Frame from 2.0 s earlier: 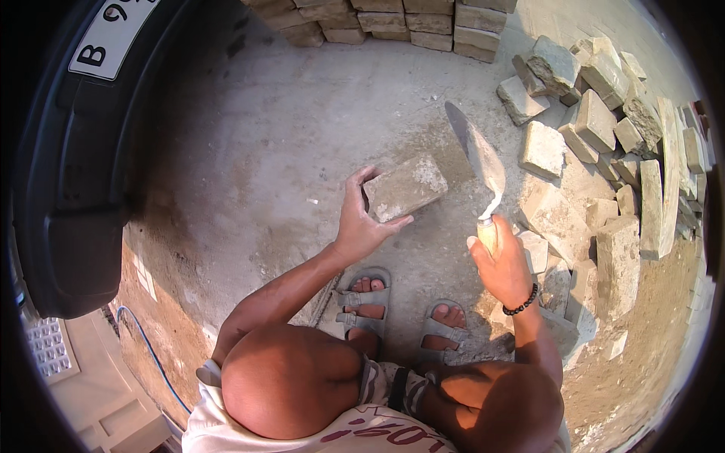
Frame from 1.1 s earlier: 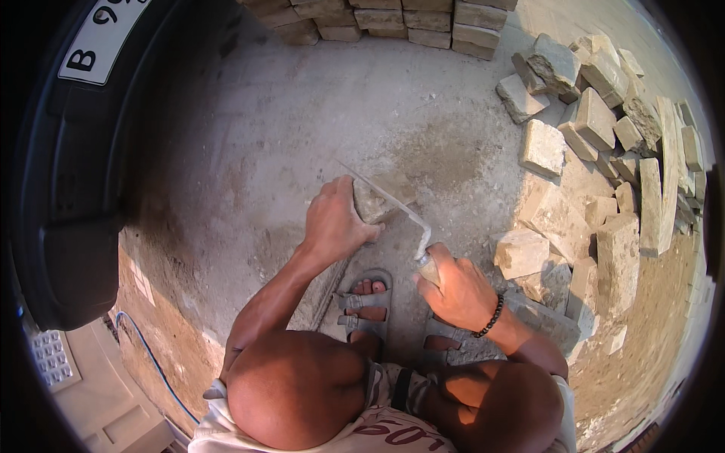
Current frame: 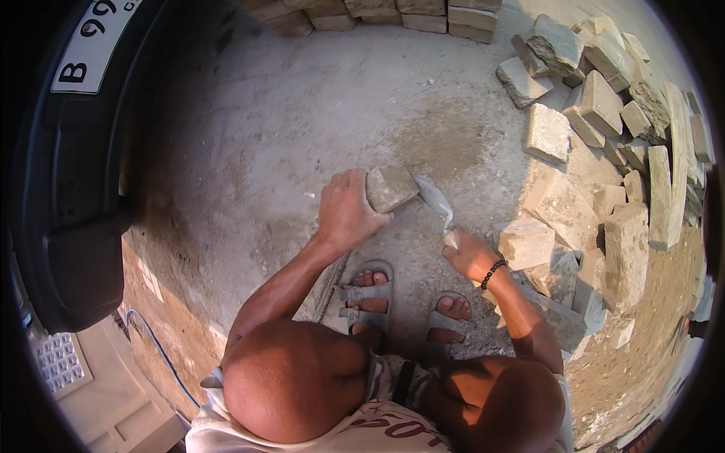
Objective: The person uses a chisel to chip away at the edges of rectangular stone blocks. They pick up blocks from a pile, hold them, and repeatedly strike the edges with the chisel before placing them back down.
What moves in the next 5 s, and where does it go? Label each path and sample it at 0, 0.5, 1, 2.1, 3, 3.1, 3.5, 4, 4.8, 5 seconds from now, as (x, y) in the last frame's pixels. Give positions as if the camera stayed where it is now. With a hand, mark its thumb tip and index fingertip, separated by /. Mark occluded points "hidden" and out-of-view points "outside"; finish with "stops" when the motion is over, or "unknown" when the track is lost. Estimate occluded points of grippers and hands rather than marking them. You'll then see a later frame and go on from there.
metal trowel with wooden handle: (437, 202) (463, 183) (401, 216) (439, 186) (431, 179) (420, 191) (443, 180) (414, 200) (390, 165) (446, 151)
grey-brown rectangular paving block: (391, 188) (385, 196) (368, 206) (392, 189) (404, 177) (407, 176) (409, 175) (404, 176) (380, 171) (380, 170)
left hand: (384, 216)/(363, 179) (367, 215)/(349, 182) (352, 246)/(324, 211) (375, 231)/(345, 192) (409, 209)/(363, 169) (412, 208)/(366, 169) (415, 208)/(367, 165) (397, 208)/(354, 171) (356, 175)/(335, 157) (351, 172)/(332, 157)
right hand: (442, 251)/(451, 235) (453, 251)/(464, 233) (436, 265)/(440, 248) (451, 243)/(460, 223) (452, 256)/(463, 237) (444, 267)/(457, 249) (459, 254)/(470, 234) (447, 255)/(460, 236) (417, 231)/(429, 215) (439, 210)/(453, 201)

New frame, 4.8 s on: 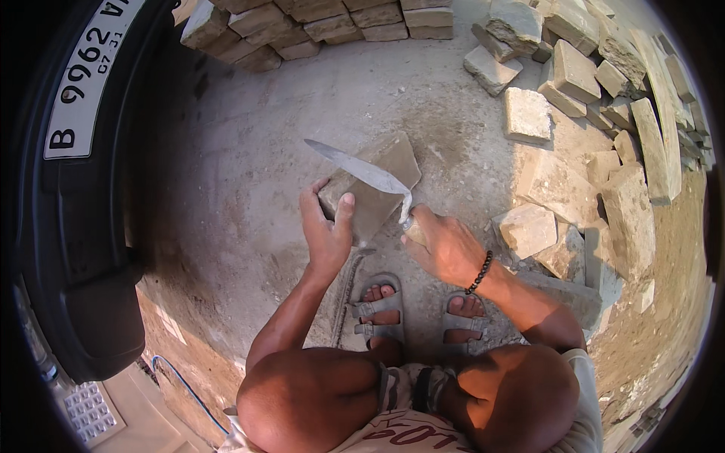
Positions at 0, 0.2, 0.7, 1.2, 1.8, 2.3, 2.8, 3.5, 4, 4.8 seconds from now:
metal trowel with wooden handle: (378, 179) (431, 155) (371, 178) (396, 156) (428, 142) (399, 170) (453, 155) (432, 92) (435, 174) (425, 190)
grey-brown rectangular paving block: (369, 187) (369, 186) (370, 186) (364, 189) (359, 185) (360, 188) (370, 172) (388, 170) (375, 183) (358, 195)
left hand: (347, 195)/(324, 181) (342, 193)/(322, 181) (347, 197)/(326, 183) (346, 198)/(326, 183) (306, 184)/(321, 181) (300, 185)/(323, 186) (339, 146)/(361, 160) (390, 196)/(364, 144) (366, 220)/(337, 189) (356, 226)/(325, 198)
right hand: (415, 239)/(425, 221) (435, 214)/(448, 202) (413, 219)/(421, 204) (407, 218)/(415, 198) (434, 207)/(445, 194) (422, 232)/(431, 212) (450, 232)/(461, 213) (422, 165)/(436, 147) (438, 227)/(448, 208) (441, 238)/(451, 218)

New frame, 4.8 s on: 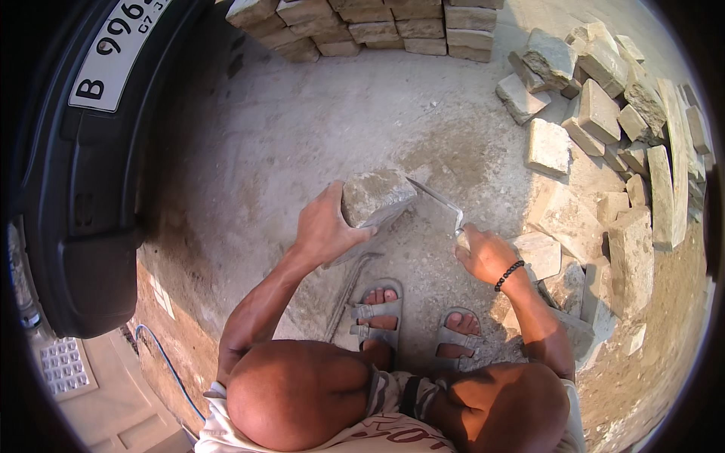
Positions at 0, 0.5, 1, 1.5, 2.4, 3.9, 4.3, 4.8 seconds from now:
metal trowel with wooden handle: (442, 204) (486, 159) (438, 147) (405, 239) (402, 210) (454, 171) (433, 187) (483, 223)
grey-brown rectangular paving block: (378, 198) (350, 220) (351, 230) (345, 212) (326, 223) (362, 245) (367, 247) (384, 240)
left hand: (371, 228)/(345, 196) (320, 187)/(335, 181) (315, 190)/(347, 179) (309, 183)/(341, 175) (323, 251)/(297, 217) (349, 274)/(334, 217) (354, 276)/(343, 219) (375, 259)/(363, 209)
right hand: (451, 252)/(463, 234) (453, 245)/(462, 231) (433, 205)/(446, 197) (424, 283)/(433, 266) (410, 253)/(417, 238) (454, 243)/(463, 224) (449, 256)/(456, 235) (477, 282)/(487, 268)

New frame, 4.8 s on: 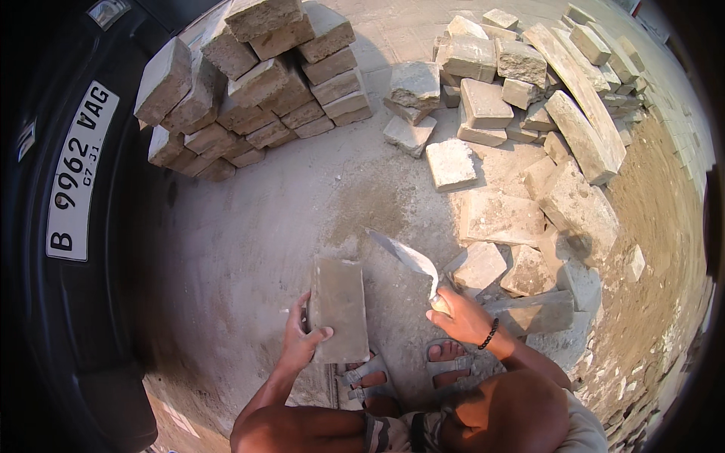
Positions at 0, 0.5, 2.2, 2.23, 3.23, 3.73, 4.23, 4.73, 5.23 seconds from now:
metal trowel with wooden handle: (415, 260) (490, 251) (648, 269) (648, 273) (649, 316) (620, 386) (589, 378) (600, 355) (612, 343)
grey-brown rectangular paving block: (339, 310) (361, 247) (496, 118) (491, 123) (369, 33) (406, 46) stops
small broken paving block: (476, 267) (476, 267) (476, 267) (476, 267) (476, 267) (476, 267) (478, 270) (497, 159) outside
left hand: (332, 330)/(309, 292) (365, 266)/(346, 215) (528, 95)/(494, 68) (520, 102)/(489, 73) (357, 18)/(338, 15) (466, 247)/(496, 219) (443, 287)/(492, 273) (472, 161)/(462, 120) outside
right hand: (431, 313)/(437, 296) (476, 317)/(482, 300) (605, 305)/(608, 299) (603, 309)/(605, 302) (608, 343)/(612, 341) (575, 400)/(578, 401) (550, 391)/(553, 393) (562, 376)/(565, 375) (575, 366)/(580, 364)

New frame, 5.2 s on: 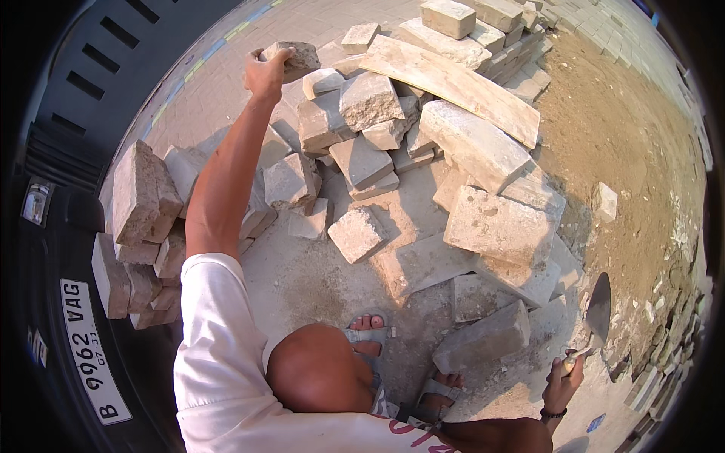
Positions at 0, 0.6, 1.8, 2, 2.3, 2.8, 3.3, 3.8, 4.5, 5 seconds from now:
metal trowel with wooden handle: (597, 317) (595, 328) (591, 345) (589, 345) (584, 348) (561, 338) (592, 308) (337, 280) (343, 265) (375, 249)
small broken paving block: (292, 60) (381, 37) (381, 37) (381, 37) (381, 37) hidden hidden hidden hidden hidden
pale square half block: (357, 234) (363, 231) (328, 58) (336, 58) (336, 58) (336, 58) (336, 58) hidden hidden hidden
mortar-crusted rectangular paving block: (498, 228) (498, 228) (498, 228) (498, 228) (491, 222) (460, 248) (324, 264) (297, 283) (302, 284) (318, 279)
left hand: (289, 50)/(261, 51) (367, 256)/(366, 215) (344, 53)/(320, 49) (433, 204)/(436, 141) (448, 251)/(455, 169) (409, 271)/(397, 194) (302, 279)/(289, 232) (304, 308)/(249, 267) (302, 312)/(264, 256) (306, 303)/(293, 267)
right hand: (560, 357)/(568, 350) (552, 364)/(560, 359) (550, 381)/(558, 376) (547, 381)/(555, 377) (542, 380)/(550, 377) (529, 375)/(540, 370) (543, 362)/(549, 346) (361, 343)/(365, 323) (352, 303)/(360, 291) (369, 306)/(377, 292)

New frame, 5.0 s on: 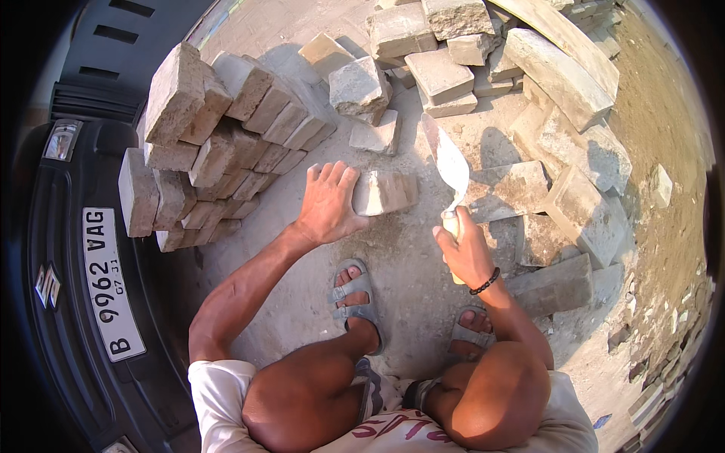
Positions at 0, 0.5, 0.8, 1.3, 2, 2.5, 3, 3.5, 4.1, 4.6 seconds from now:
metal trowel with wooden handle: (451, 168) (388, 194) (411, 188) (416, 190) (374, 226) (371, 217) (422, 200) (415, 173) (349, 211) (400, 184)
mortar-crusted rectangular paving block: (384, 193) (365, 211) (367, 209) (365, 219) (366, 214) (364, 213) (362, 217) (346, 213) (334, 216) (335, 213)
left hand: (365, 220)/(357, 175) (359, 241)/(333, 207) (358, 242)/(331, 210) (357, 255)/(326, 229) (363, 249)/(330, 220) (366, 248)/(334, 221) (360, 247)/(328, 223) (334, 226)/(303, 208) (313, 231)/(302, 224) (302, 222)/(307, 219)
right hand: (437, 230)/(446, 216) (408, 255)/(417, 238) (417, 255)/(426, 240) (424, 236)/(432, 223) (408, 269)/(415, 253) (412, 271)/(420, 255) (434, 242)/(441, 229) (425, 232)/(435, 219) (382, 257)/(385, 239) (418, 225)/(422, 210)

